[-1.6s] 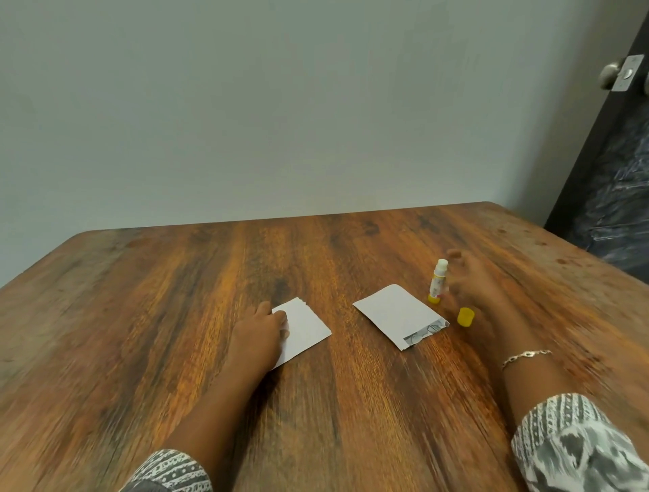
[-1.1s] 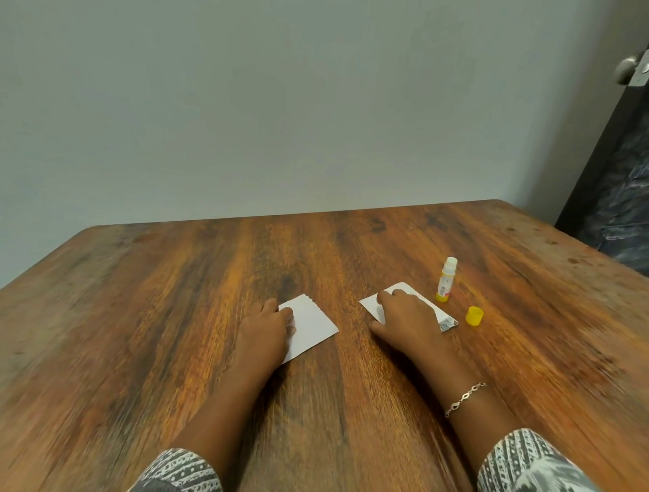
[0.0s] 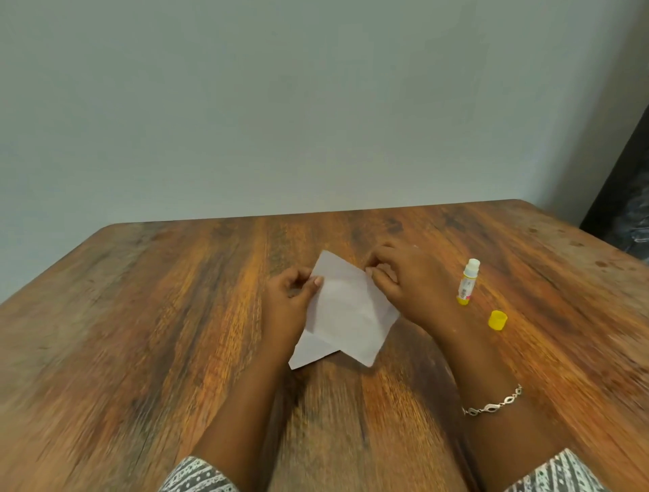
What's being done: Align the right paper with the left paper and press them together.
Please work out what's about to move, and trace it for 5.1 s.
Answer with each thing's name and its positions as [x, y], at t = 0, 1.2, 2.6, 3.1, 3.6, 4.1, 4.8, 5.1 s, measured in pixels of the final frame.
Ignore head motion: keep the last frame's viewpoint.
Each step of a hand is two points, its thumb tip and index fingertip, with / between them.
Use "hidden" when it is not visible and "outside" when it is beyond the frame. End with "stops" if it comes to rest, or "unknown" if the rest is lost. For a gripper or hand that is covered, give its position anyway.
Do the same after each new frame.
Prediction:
plain white paper: [308, 352] [289, 329] hidden hidden hidden hidden hidden hidden
white paper with printed edge: [351, 308] [350, 330] [352, 321] [355, 320] [351, 316] [346, 318] [343, 326] [344, 333]
left hand: [319, 275]/[323, 281] [290, 310]/[286, 312] [308, 301]/[314, 293] [308, 299]/[317, 293] [309, 290]/[312, 286] [303, 287]/[306, 286] [321, 276]/[326, 276] [320, 276]/[326, 279]
right hand: [369, 262]/[364, 266] [377, 302]/[374, 301] [380, 293]/[378, 290] [382, 293]/[380, 292] [381, 290]/[377, 293] [378, 291]/[373, 295] [330, 273]/[332, 276] [328, 276]/[333, 282]

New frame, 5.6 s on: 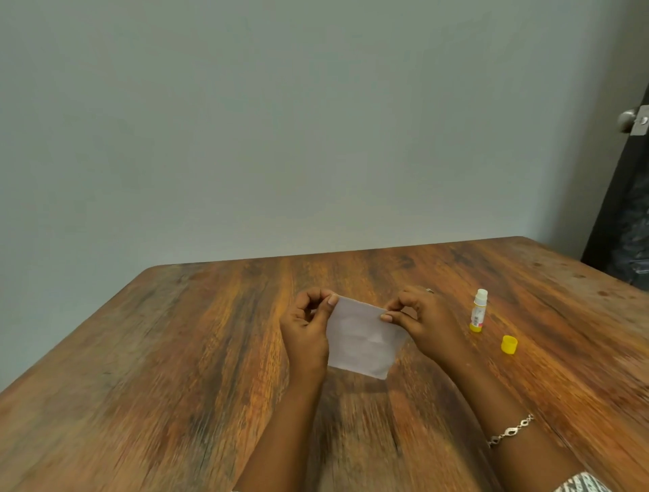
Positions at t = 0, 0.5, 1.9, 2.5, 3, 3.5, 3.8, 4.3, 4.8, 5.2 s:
white paper with printed edge: [360, 337] [348, 339] [351, 352] [346, 350] [347, 343] [358, 349] [357, 364] [349, 349] [341, 340] [346, 339]
left hand: [331, 296]/[335, 297] [307, 302]/[312, 303] [345, 309]/[348, 315] [332, 298]/[338, 302] [311, 296]/[318, 301] [341, 301]/[346, 295] [357, 309]/[360, 314] [338, 298]/[344, 301] [314, 294]/[323, 293] [308, 297]/[315, 299]
right hand: [381, 310]/[386, 315] [389, 319]/[385, 311] [362, 331]/[367, 340] [379, 337]/[382, 341] [381, 320]/[378, 311] [373, 317]/[375, 323] [363, 319]/[363, 324] [364, 331]/[367, 341] [376, 339]/[376, 343] [381, 334]/[377, 326]

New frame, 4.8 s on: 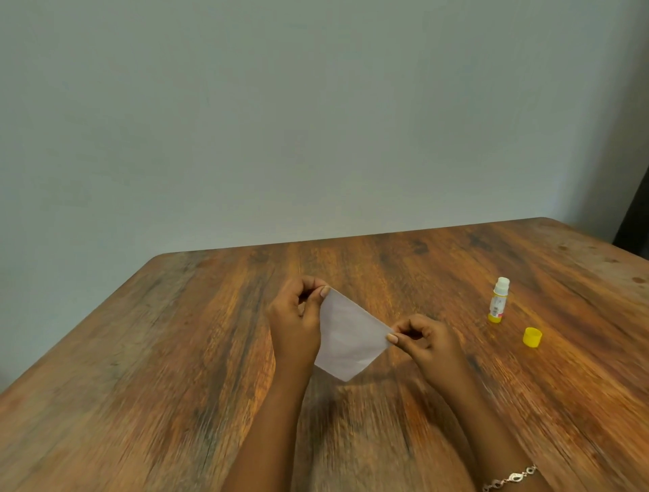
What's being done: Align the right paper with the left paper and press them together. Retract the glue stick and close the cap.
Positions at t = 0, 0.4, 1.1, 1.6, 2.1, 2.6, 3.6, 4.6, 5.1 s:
white paper with printed edge: [348, 335] [355, 332] [404, 346] [395, 330] [382, 312] [369, 330] [382, 324] stops
glue stick: [499, 300] [499, 300] [499, 300] [499, 300] [499, 300] [499, 300] [499, 300] [500, 298] [402, 304]
left hand: [319, 286]/[328, 286] [312, 289]/[319, 293] [398, 314]/[396, 319] [377, 297]/[377, 303] [351, 280]/[356, 282] [327, 341]/[339, 341] [358, 338]/[355, 336] [382, 323]/[373, 308] [384, 315]/[377, 296]
right hand: [386, 333]/[387, 338] [391, 329]/[387, 320] [400, 327]/[396, 330] [394, 332]/[396, 337] [407, 330]/[406, 331] [398, 343]/[393, 347] [419, 345]/[408, 338] [488, 302]/[499, 304] [388, 311]/[386, 297]

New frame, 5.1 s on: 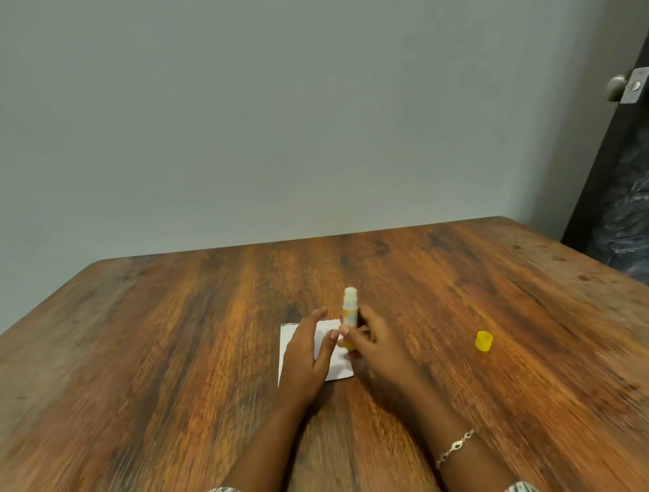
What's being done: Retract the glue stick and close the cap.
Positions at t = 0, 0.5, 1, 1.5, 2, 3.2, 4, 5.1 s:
glue stick: [350, 317] [334, 323] [329, 320] [332, 322] [331, 324] [330, 328] [333, 329] [335, 332]
left hand: [335, 326]/[329, 305] [336, 325]/[341, 304] [333, 322]/[341, 304] [337, 325]/[346, 304] [338, 327]/[348, 310] [337, 329]/[346, 311] [343, 330]/[348, 313] [346, 336]/[345, 325]
right hand: [338, 322]/[336, 307] [333, 345]/[323, 316] [328, 344]/[319, 325] [329, 346]/[324, 328] [329, 351]/[325, 332] [329, 352]/[326, 342] [330, 354]/[325, 341] [339, 347]/[331, 342]

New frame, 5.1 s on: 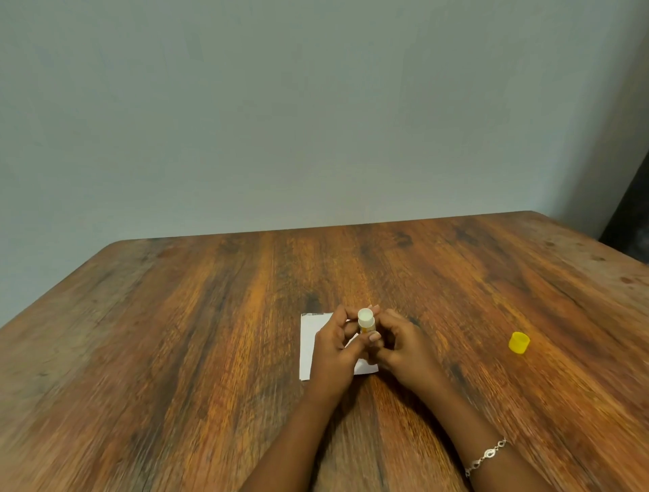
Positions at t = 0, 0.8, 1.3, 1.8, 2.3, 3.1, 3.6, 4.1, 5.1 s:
yellow glue cap: [519, 342] [519, 342] [519, 342] [519, 342] [519, 342] [519, 342] [502, 333] [396, 309] [387, 325]
right hand: [364, 341]/[358, 336] [363, 341]/[361, 336] [364, 340]/[358, 334] [369, 341]/[356, 331] [371, 341]/[363, 333] [468, 328]/[458, 316] [504, 334]/[497, 327] [383, 323]/[386, 306] [377, 322]/[378, 322]

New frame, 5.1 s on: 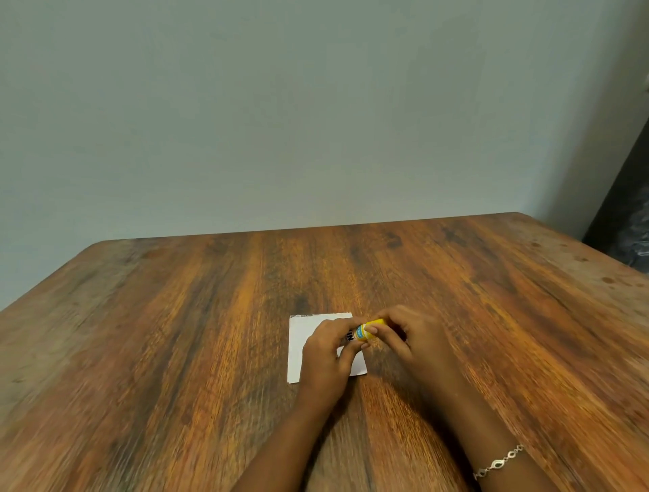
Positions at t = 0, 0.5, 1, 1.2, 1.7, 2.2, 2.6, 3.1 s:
glue stick: [354, 335] [357, 337] [356, 335] [353, 332] [352, 330] [357, 332] [356, 334] [394, 329]
yellow glue cap: [374, 327] [373, 334] [382, 328] [374, 326] [372, 316] [369, 317] [372, 315] [403, 309]
left hand: [362, 335]/[367, 317] [365, 335]/[369, 318] [365, 335]/[367, 322] [362, 331]/[361, 315] [364, 328]/[362, 319] [368, 332]/[370, 321] [371, 329]/[369, 315] [364, 342]/[328, 295]
right hand: [366, 323]/[366, 323] [369, 320]/[383, 340] [364, 323]/[384, 340] [366, 327]/[365, 325] [362, 321]/[377, 339] [363, 320]/[361, 312] [360, 325]/[360, 316] [385, 314]/[393, 309]

